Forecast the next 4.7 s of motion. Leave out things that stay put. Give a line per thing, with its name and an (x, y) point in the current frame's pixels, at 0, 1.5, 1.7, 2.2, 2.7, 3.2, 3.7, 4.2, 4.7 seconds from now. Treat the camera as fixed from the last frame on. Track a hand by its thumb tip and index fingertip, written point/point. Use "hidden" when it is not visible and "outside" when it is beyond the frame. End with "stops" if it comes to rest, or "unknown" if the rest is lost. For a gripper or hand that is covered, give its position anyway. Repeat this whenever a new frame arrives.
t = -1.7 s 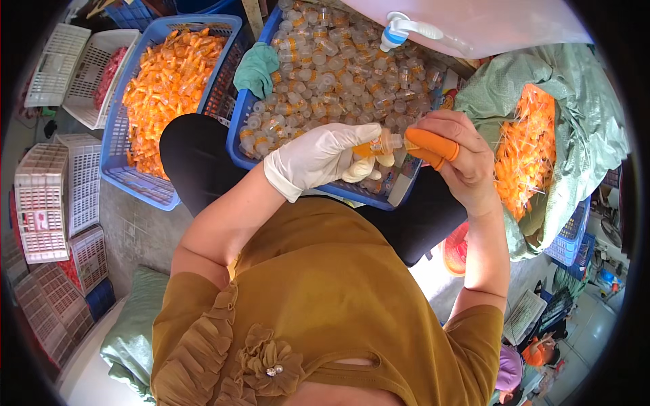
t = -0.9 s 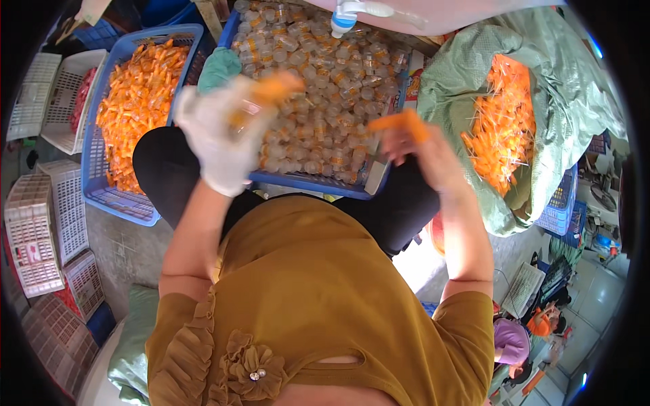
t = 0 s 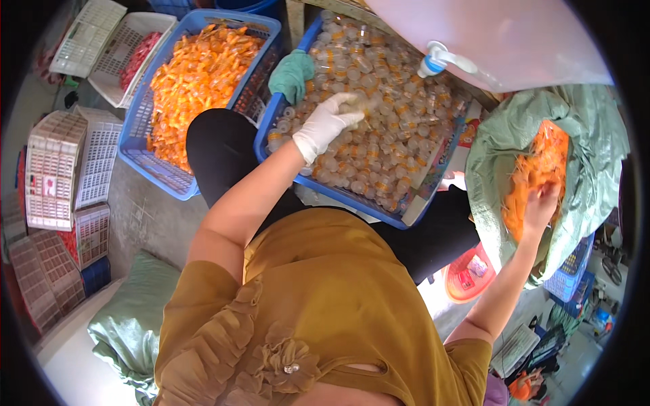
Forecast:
small clear bottle with orange label: (355, 106) (399, 90) (379, 113) (408, 165) (391, 179) hidden hidden hidden hidden
orange cap with wand: hidden (445, 97) (472, 119) (438, 165) (413, 181) hidden hidden hidden hidden
small clear bottle with orange label: hidden hidden hidden hidden hidden (359, 123) (374, 103) (401, 88) (399, 89)
orange cap with wand: hidden hidden hidden hidden hidden hidden (533, 170) (463, 40) (453, 55)
left hand: (361, 114)/(360, 103) (402, 102)/(397, 89) (386, 115)/(390, 115) (412, 149)/(420, 176) (384, 172)/(392, 166) (356, 141)/(357, 134) (380, 115)/(376, 100) (403, 105)/(403, 80) (403, 105)/(401, 78)
right hand: (533, 186)/(539, 174) (441, 110)/(443, 84) (467, 129)/(468, 109) (439, 175)/(438, 152) (426, 173)/(404, 183) (512, 181)/(515, 175) (526, 177)/(533, 162) (447, 53)/(456, 31) (452, 62)/(452, 44)

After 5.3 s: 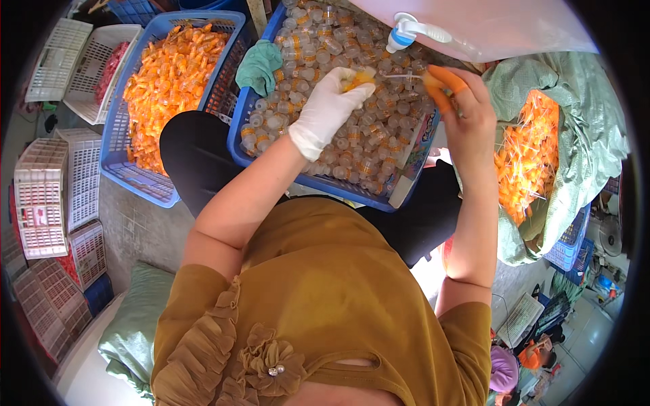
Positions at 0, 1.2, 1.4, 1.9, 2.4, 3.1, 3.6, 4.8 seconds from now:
small clear bottle with orange label: (359, 80) (248, 85) hidden hidden hidden hidden hidden hidden
orange cap with wand: (436, 80) (276, 66) hidden hidden hidden hidden hidden hidden
small clear bottle with orange label: hidden hidden hidden (330, 105) (367, 67) (370, 66) (356, 82) (402, 164)
orange cap with wand: hidden hidden hidden (520, 147) (454, 37) (421, 24) (419, 84) (434, 166)
left hand: (371, 88)/(368, 81) (276, 95)/(248, 69) (249, 77)/(233, 54) (337, 116)/(338, 98) (376, 80)/(373, 54) (379, 81)/(372, 55) (370, 89)/(363, 77) (400, 167)/(412, 141)
right hand: (435, 91)/(436, 68) (439, 138)/(416, 137) (499, 152)/(498, 140) (517, 154)/(522, 141) (451, 46)/(456, 17) (431, 34)/(428, 13) (425, 95)/(421, 73) (425, 186)/(420, 165)

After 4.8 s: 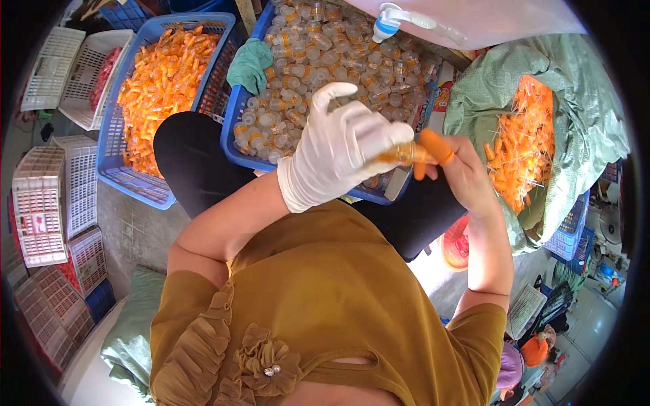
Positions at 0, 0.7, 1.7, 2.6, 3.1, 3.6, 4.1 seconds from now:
small clear bottle with orange label: (394, 153) (327, 132) hidden hidden hidden hidden hidden
orange cap with wand: (427, 154) (357, 127) hidden hidden hidden hidden hidden
small clear bottle with orange label: hidden hidden (336, 74) (362, 60) (361, 58) (342, 84) (377, 140)
orange cap with wand: hidden hidden (528, 135) (399, 11) (406, 12) (429, 77) (409, 137)
left hand: (392, 156)/(402, 129) (326, 135)/(335, 114) (349, 83)/(346, 71) (369, 75)/(363, 51) (367, 74)/(361, 50) (353, 88)/(350, 81) (380, 124)/(391, 154)
right hand: (418, 175)/(412, 154) (401, 160)/(392, 135) (523, 140)/(528, 126) (403, 21)/(399, 3) (405, 17)/(402, 3) (428, 89)/(426, 68) (413, 143)/(407, 126)

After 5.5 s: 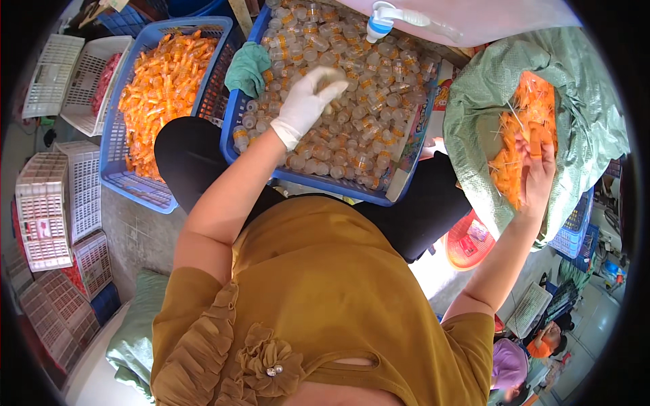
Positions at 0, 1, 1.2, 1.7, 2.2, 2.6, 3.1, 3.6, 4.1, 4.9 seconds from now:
small clear bottle with orange label: (329, 85) (357, 61) (354, 60) (336, 80) (357, 118) (366, 134) (396, 156) (374, 150) (198, 60) hidden
orange cap with wand: (530, 142) (395, 8) (394, 7) (416, 71) (459, 111) (477, 135) (428, 158) (404, 152) (208, 40) hidden
left hand: (345, 85)/(344, 80) (367, 75)/(360, 47) (365, 74)/(356, 47) (348, 84)/(344, 77) (349, 91)/(374, 122) (362, 108)/(389, 145) (395, 163)/(408, 139) (374, 159)/(380, 130) (232, 71)/(191, 52) (345, 86)/(338, 68)
right hand: (528, 149)/(529, 130) (399, 16)/outside (395, 17)/outside (425, 86)/(417, 63) (459, 128)/(454, 105) (471, 151)/(474, 129) (427, 154)/(421, 160) (410, 164)/(410, 140) (487, 130)/(493, 119) (522, 122)/(525, 107)

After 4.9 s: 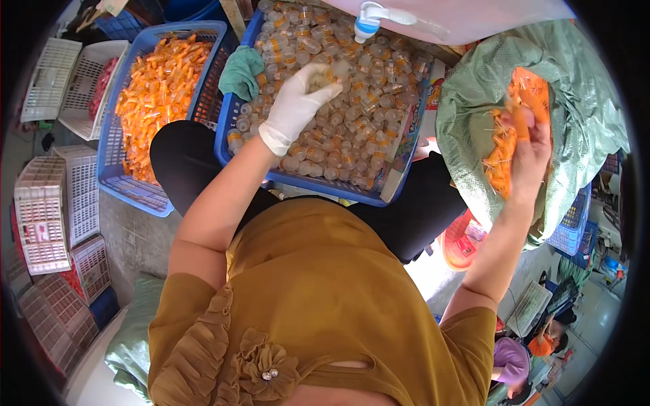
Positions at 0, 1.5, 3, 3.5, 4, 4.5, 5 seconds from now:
orange cap with wand: (518, 115) (392, 61) hidden hidden hidden hidden hidden
small clear bottle with orange label: hidden hidden hidden (330, 90) (349, 59) stops
orange cap with wand: hidden hidden hidden (530, 134) outside (390, 9) (407, 6)
left hand: (337, 87)/(331, 70) (348, 80)/(341, 75) (309, 130)/(310, 123) (330, 94)/(331, 81) (351, 75)/(344, 49) (356, 76)/(350, 49) (355, 70)/(349, 51)
right hand: (516, 119)/(519, 103) (394, 74)/(391, 47) (500, 119)/(497, 107) (524, 134)/(527, 121) (401, 4)/outside (402, 13)/outside (398, 19)/outside

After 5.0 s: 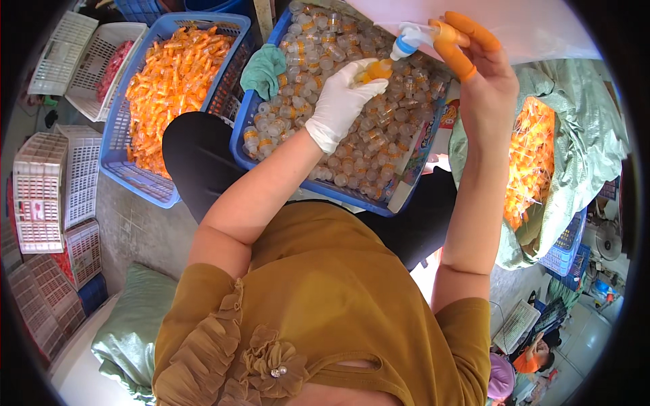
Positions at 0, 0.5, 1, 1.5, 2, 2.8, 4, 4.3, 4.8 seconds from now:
small clear bottle with orange label: (377, 71) (368, 118) (378, 139) (392, 170) (387, 151) hidden hidden hidden hidden
orange cap with wand: (449, 35) (417, 127) (430, 153) (424, 173) (421, 162) hidden hidden hidden hidden
small clear bottle with orange label: hidden hidden hidden hidden hidden hidden (361, 83) (373, 72) (376, 70)
orange cap with wand: hidden hidden hidden hidden hidden hidden (538, 116) (478, 45) (435, 37)
white tap lever: (432, 38) (437, 51) (437, 51) (437, 51) (437, 51) (437, 51) (437, 51) (437, 51) (433, 47)
left hand: (384, 84)/(379, 65) (364, 116)/(375, 117) (369, 128)/(381, 147) (395, 159)/(395, 187) (395, 155)/(391, 161) (224, 65)/(196, 47) (366, 92)/(365, 72) (378, 86)/(373, 60) (381, 85)/(374, 55)
right hand: (440, 46)/(445, 21) (416, 136)/(418, 116) (430, 162)/(434, 138) (425, 188)/(425, 166) (417, 176)/(423, 151) (521, 155)/(520, 143) (526, 131)/(534, 116) (464, 57)/(478, 29) (433, 46)/(436, 26)

